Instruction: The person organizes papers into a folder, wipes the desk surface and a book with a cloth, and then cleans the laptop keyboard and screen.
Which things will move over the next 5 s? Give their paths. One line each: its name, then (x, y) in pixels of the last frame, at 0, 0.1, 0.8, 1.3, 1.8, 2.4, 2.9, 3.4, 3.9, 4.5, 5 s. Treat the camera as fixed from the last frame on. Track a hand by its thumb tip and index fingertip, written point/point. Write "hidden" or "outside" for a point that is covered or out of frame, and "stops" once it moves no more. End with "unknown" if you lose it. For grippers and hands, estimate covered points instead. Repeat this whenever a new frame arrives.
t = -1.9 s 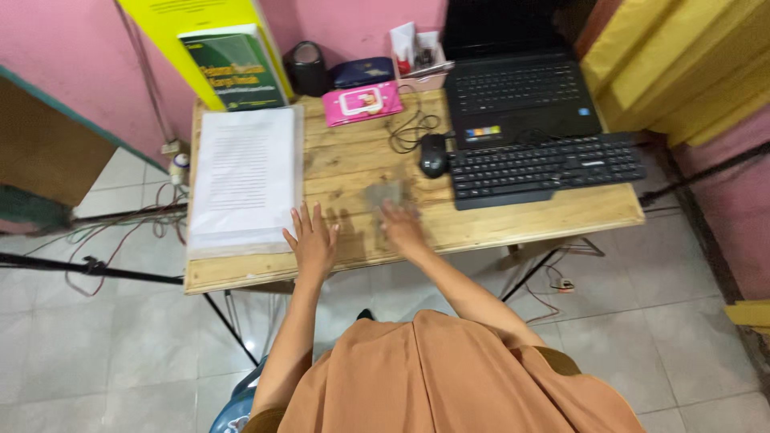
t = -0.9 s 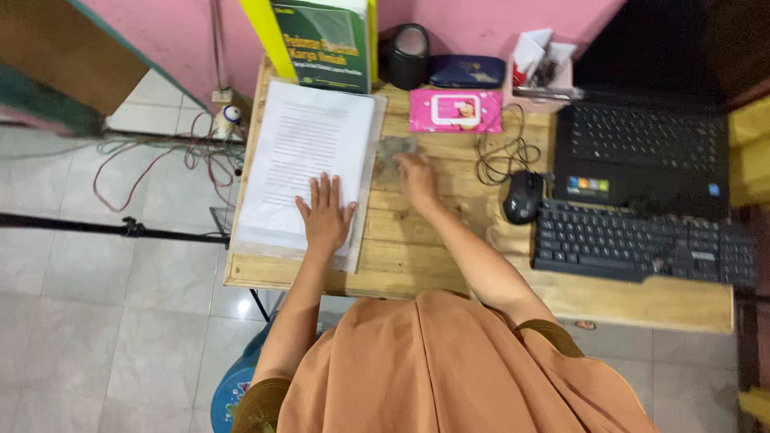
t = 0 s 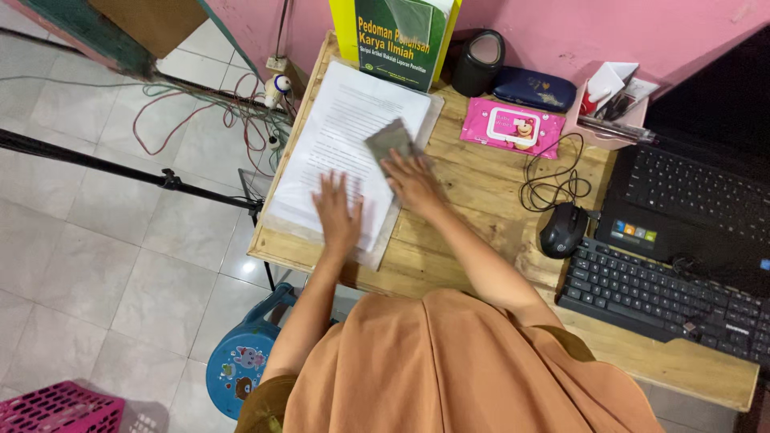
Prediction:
grey cleaning cloth: (392, 143) (409, 150) (398, 217) (431, 184) (437, 76) (454, 127) (424, 201) (394, 153) (374, 132) (358, 198) (377, 196)
green paperback book: (395, 41) (395, 41) (395, 41) (395, 41) (398, 30) (415, 84) (365, 184) (362, 186) (363, 185) (369, 182) (381, 195)
left hand: (361, 196)/(343, 172) (327, 192)/(302, 173) (302, 210)/(285, 188) (335, 162)/(319, 132) (366, 55)/(353, 18) (364, 98)/(357, 81) (341, 181)/(318, 155) (345, 192)/(326, 158) (344, 190)/(326, 158) (346, 186)/(328, 158) (357, 164)/(363, 158)
right hand: (387, 180)/(383, 159) (399, 185)/(399, 162) (391, 240)/(389, 227) (430, 200)/(426, 182) (426, 83)/(448, 53) (452, 120)/(464, 101) (416, 200)/(425, 181) (370, 190)/(374, 164) (367, 162)/(368, 137) (361, 238)/(348, 215) (370, 235)/(366, 207)

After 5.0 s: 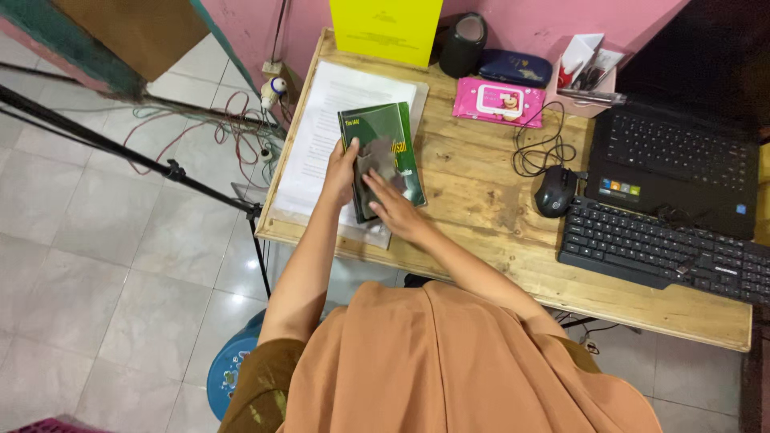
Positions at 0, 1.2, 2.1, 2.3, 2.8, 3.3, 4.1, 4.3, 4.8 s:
grey cleaning cloth: (377, 167) (409, 153) (403, 149) (359, 183) (377, 120) (385, 100) (394, 168) (374, 159) (385, 165)
green paperback book: (383, 159) (380, 147) (371, 162) (388, 168) (401, 178) (400, 175) (374, 144) (383, 155) (358, 141)
left hand: (356, 140)/(361, 136) (351, 166)/(362, 142) (317, 165)/(369, 148) (319, 171)/(370, 150) (333, 172)/(388, 160) (359, 176)/(381, 159) (325, 158)/(363, 141) (337, 160)/(372, 146) (334, 160)/(361, 141)
right hand: (372, 205)/(366, 179) (388, 186)/(400, 179) (382, 211)/(399, 180) (374, 207)/(375, 185) (385, 171)/(377, 134) (379, 156)/(381, 113) (384, 212)/(387, 179) (373, 208)/(369, 173) (371, 199)/(390, 154)

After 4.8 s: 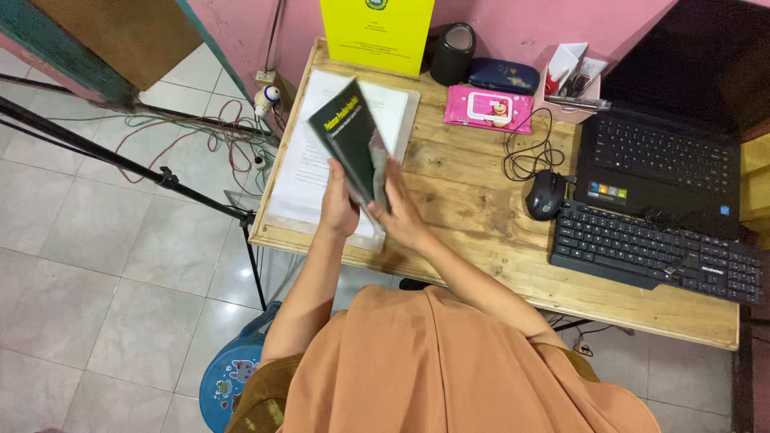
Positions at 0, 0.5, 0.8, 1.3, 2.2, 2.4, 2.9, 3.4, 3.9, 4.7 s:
grey cleaning cloth: (380, 168) (485, 212) (482, 223) (447, 203) (392, 170) (392, 163) (388, 177) (381, 162) (387, 137) (380, 134)
green paperback book: (354, 144) (449, 168) (459, 184) (345, 156) (349, 146) (349, 146) (351, 138) (355, 122) (362, 97) (362, 95)
stack of printed papers in a clear plastic folder: (343, 159) (343, 159) (343, 159) (343, 159) (356, 141) (356, 136) (360, 132) stops
left hand: (330, 163)/(356, 146) (416, 195)/(386, 137) (417, 194)/(411, 159) (311, 162)/(302, 145) (296, 174)/(295, 153) (299, 168)/(296, 147) (320, 171)/(307, 152) (340, 171)/(320, 142) (348, 144)/(328, 118) (365, 181)/(327, 153)
right hand: (367, 202)/(386, 157) (464, 208)/(475, 189) (465, 214)/(476, 198) (359, 185)/(376, 167) (391, 178)/(401, 160) (393, 169)/(405, 151) (380, 178)/(389, 166) (367, 175)/(384, 144) (378, 153)/(391, 117) (368, 143)/(377, 120)

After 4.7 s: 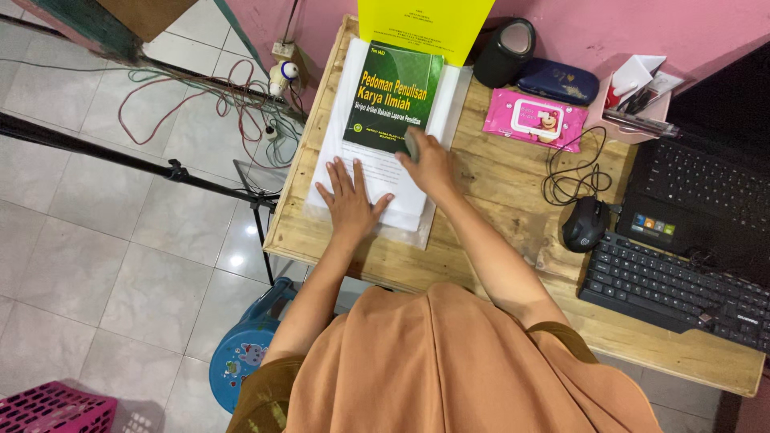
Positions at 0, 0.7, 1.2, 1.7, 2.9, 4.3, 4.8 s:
grey cleaning cloth: (413, 144) (392, 178) (436, 71) (347, 89) (463, 169) (325, 224) (450, 241)
left hand: (392, 195)/(352, 159) (382, 212)/(336, 168) (388, 204)/(332, 166) (385, 206)/(325, 168) (372, 206)/(328, 174) (308, 222)/(285, 202) (425, 229)/(416, 201)
right hand: (399, 154)/(411, 128) (383, 216)/(377, 190) (428, 96)/(431, 76) (327, 117)/(333, 90) (453, 184)/(458, 166) (325, 261)/(309, 254) (425, 278)/(425, 249)

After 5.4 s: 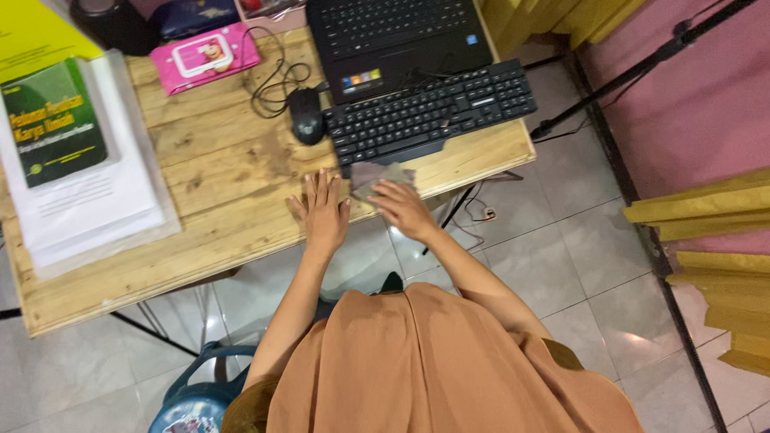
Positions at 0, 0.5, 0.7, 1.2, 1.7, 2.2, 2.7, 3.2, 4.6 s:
grey cleaning cloth: (379, 179) (513, 127) (516, 126) (434, 126) (277, 136) (194, 123) (147, 90) (242, 114) (339, 189)
left hand: (348, 202)/(336, 177) (369, 197)/(349, 172) (369, 198)/(351, 173) (323, 204)/(301, 179) (225, 204)/(198, 184) (178, 199)/(144, 179) (173, 201)/(143, 183) (173, 199)/(142, 181) (264, 248)/(233, 230)
right hand: (379, 212)/(370, 198) (493, 149)/(496, 133) (492, 146)/(497, 132) (434, 156)/(431, 137) (274, 175)/(268, 156) (205, 139)/(195, 128) (149, 128)/(146, 97) (239, 145)/(243, 125) (339, 212)/(335, 188)

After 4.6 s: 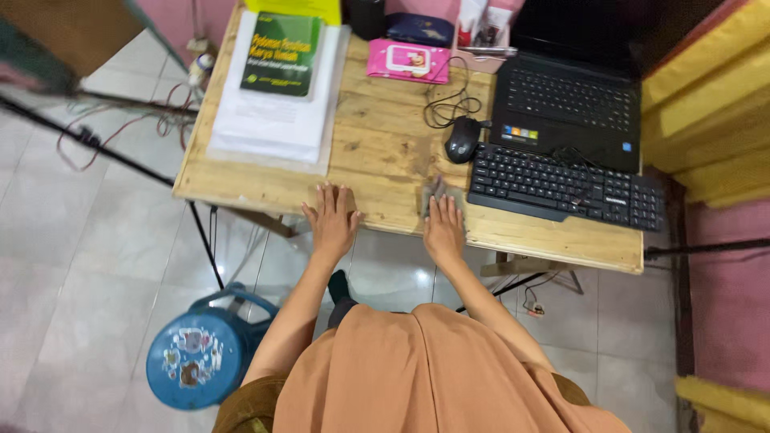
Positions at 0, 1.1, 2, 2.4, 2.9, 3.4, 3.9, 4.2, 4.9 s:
grey cleaning cloth: (439, 200) (216, 198) (196, 32) (224, 41) (200, 156) (221, 149) (234, 149) (291, 138) (287, 138)
left hand: (357, 214)/(343, 187) (194, 189)/(170, 174) (215, 155)/(186, 130) (212, 157)/(196, 136) (182, 159)/(159, 139) (215, 151)/(185, 126) (220, 148)/(210, 130) (222, 146)/(208, 133) (219, 145)/(204, 134)
right hand: (428, 218)/(436, 197) (224, 202)/(210, 198) (218, 41)/(202, 26) (223, 49)/(221, 40) (202, 167)/(194, 161) (239, 154)/(227, 142) (256, 161)/(244, 147) (303, 140)/(296, 129) (301, 146)/(294, 131)

